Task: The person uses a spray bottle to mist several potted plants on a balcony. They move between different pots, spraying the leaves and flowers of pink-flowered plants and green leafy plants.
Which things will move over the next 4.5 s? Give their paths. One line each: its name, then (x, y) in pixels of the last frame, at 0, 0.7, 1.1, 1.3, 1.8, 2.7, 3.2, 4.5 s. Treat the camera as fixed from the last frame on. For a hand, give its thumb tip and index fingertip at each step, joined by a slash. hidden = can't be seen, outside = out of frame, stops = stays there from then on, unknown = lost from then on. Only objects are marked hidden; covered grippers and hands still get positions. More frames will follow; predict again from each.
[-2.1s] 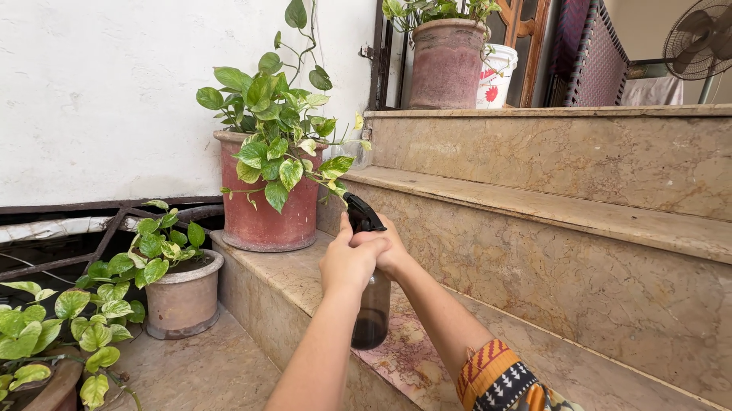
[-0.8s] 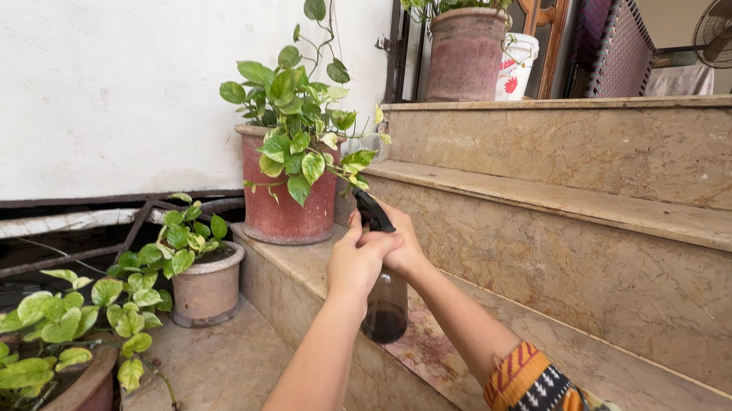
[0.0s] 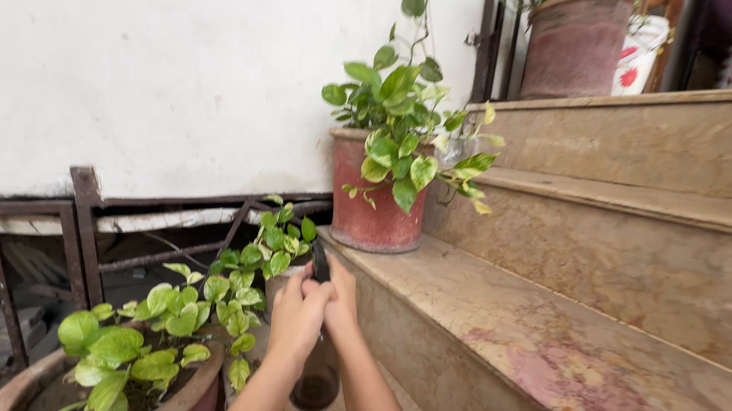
dark translucent spray bottle with black trigger: (317, 337) (315, 368) (317, 360) (316, 363) (313, 362) (308, 363) (310, 362) (325, 354)
left hand: (328, 290)/(309, 268) (348, 327)/(312, 289) (346, 330)/(311, 290) (344, 329)/(310, 292) (343, 328)/(315, 293) (342, 325)/(311, 288) (344, 326)/(312, 291) (297, 289)/(323, 300)
right hand: (306, 280)/(314, 266) (320, 309)/(316, 300) (315, 311)/(316, 299) (314, 311)/(316, 300) (307, 314)/(315, 299) (306, 315)/(313, 301) (308, 313)/(314, 301) (323, 316)/(325, 305)

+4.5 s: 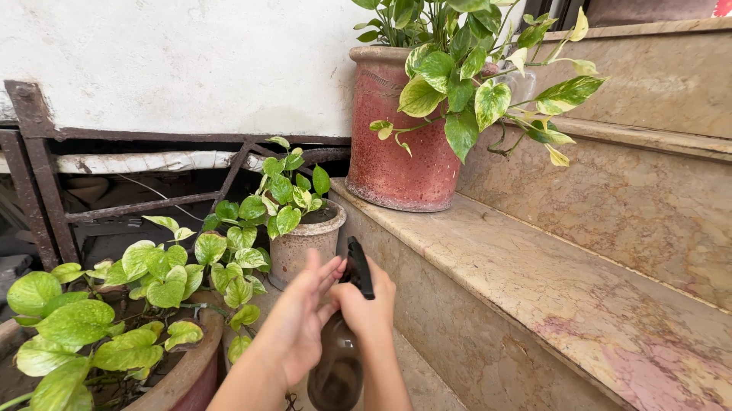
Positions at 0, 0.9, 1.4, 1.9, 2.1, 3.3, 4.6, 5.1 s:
dark translucent spray bottle with black trigger: (342, 331) (327, 348) (323, 347) (321, 347) (321, 345) (247, 375) outside outside
left hand: (311, 255)/(340, 267) (361, 305)/(323, 258) (360, 305)/(321, 254) (358, 305)/(317, 254) (356, 304)/(318, 254) (276, 318)/(262, 280) outside outside
right hand: (340, 287)/(342, 274) (321, 286)/(323, 274) (317, 284)/(325, 269) (315, 285)/(322, 271) (318, 285)/(323, 272) (234, 303)/(243, 294) outside outside

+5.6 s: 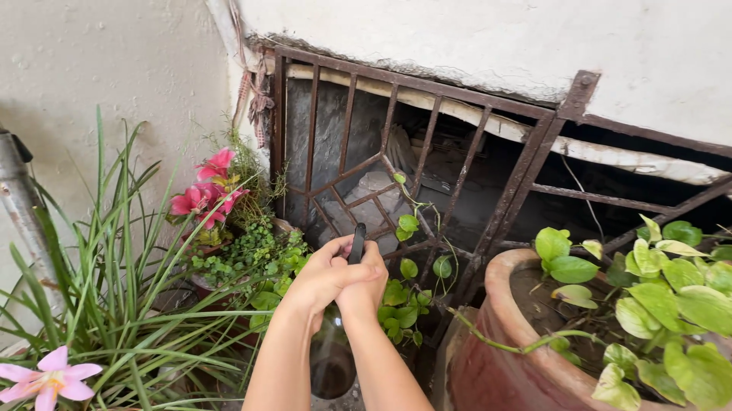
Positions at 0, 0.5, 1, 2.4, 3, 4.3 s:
dark translucent spray bottle with black trigger: (336, 322) (321, 320) (310, 313) (208, 337) (231, 331) (236, 315)
left hand: (377, 270)/(362, 240) (363, 264)/(353, 239) (351, 263)/(330, 226) (236, 277)/(224, 248) (261, 271)/(245, 244) (265, 261)/(252, 232)
right hand: (343, 252)/(349, 246) (330, 249)/(344, 248) (312, 243)/(323, 228) (204, 260)/(217, 254) (234, 263)/(238, 256) (250, 239)/(249, 244)

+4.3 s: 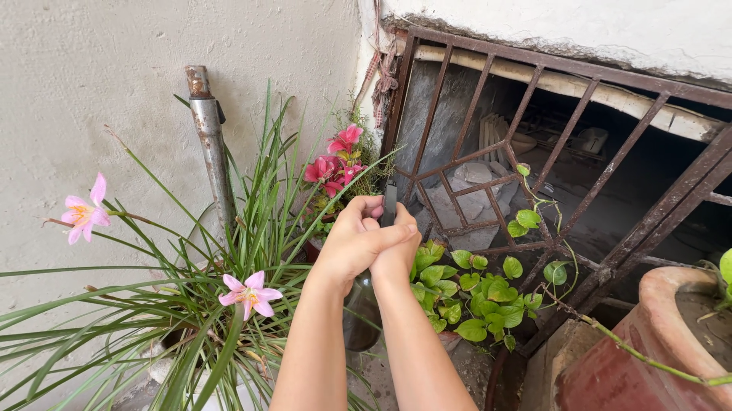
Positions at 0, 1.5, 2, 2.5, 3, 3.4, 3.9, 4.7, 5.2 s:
dark translucent spray bottle with black trigger: (366, 277) (346, 291) (345, 277) (360, 276) (363, 269) (361, 269) (359, 279) stops
left hand: (410, 230)/(386, 201) (287, 200)/(298, 185) (314, 195)/(322, 182) (344, 179)/(348, 181) (368, 192)/(357, 170) (362, 198)/(366, 178) (333, 181)/(342, 169) (327, 191)/(337, 177) (329, 194)/(339, 181)
right hand: (381, 208)/(378, 213) (332, 236)/(333, 232) (342, 222)/(346, 216) (364, 215)/(369, 207) (367, 205)/(376, 199) (366, 212)/(376, 198) (361, 223)/(370, 219) (359, 222)/(364, 217) (360, 222)/(363, 218)

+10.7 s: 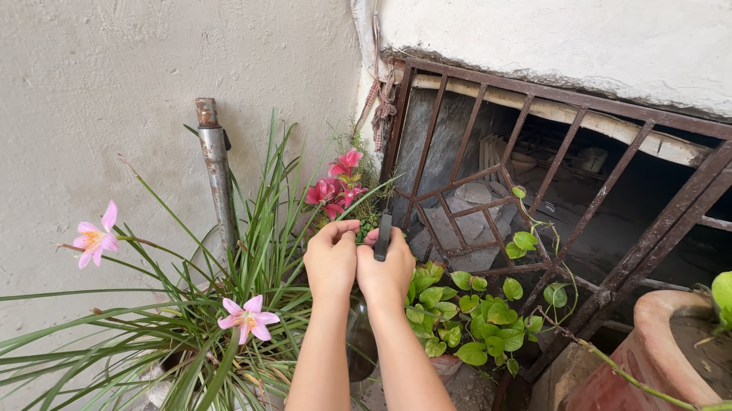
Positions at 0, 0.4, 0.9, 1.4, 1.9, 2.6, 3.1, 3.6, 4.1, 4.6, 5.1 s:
dark translucent spray bottle with black trigger: (366, 304) (370, 301) (369, 305) (369, 308) (369, 308) (372, 306) (371, 300) (369, 302) (364, 298) (356, 288) (347, 304)
left hand: (348, 233)/(352, 223) (352, 236)/(357, 223) (352, 236)/(358, 222) (353, 239)/(359, 223) (354, 238)/(361, 222) (351, 237)/(360, 222) (350, 233)/(358, 220) (348, 234)/(356, 220) (344, 229)/(352, 216) (303, 231)/(311, 218) (282, 231)/(293, 219)
right hand: (365, 246)/(374, 237) (370, 250)/(409, 241) (371, 254)/(403, 254) (376, 259)/(406, 262) (376, 257)/(413, 261) (375, 243)/(416, 253) (375, 246)/(409, 246) (382, 248)/(414, 253) (375, 243)/(410, 247) (372, 240)/(387, 219) (355, 251)/(361, 245)

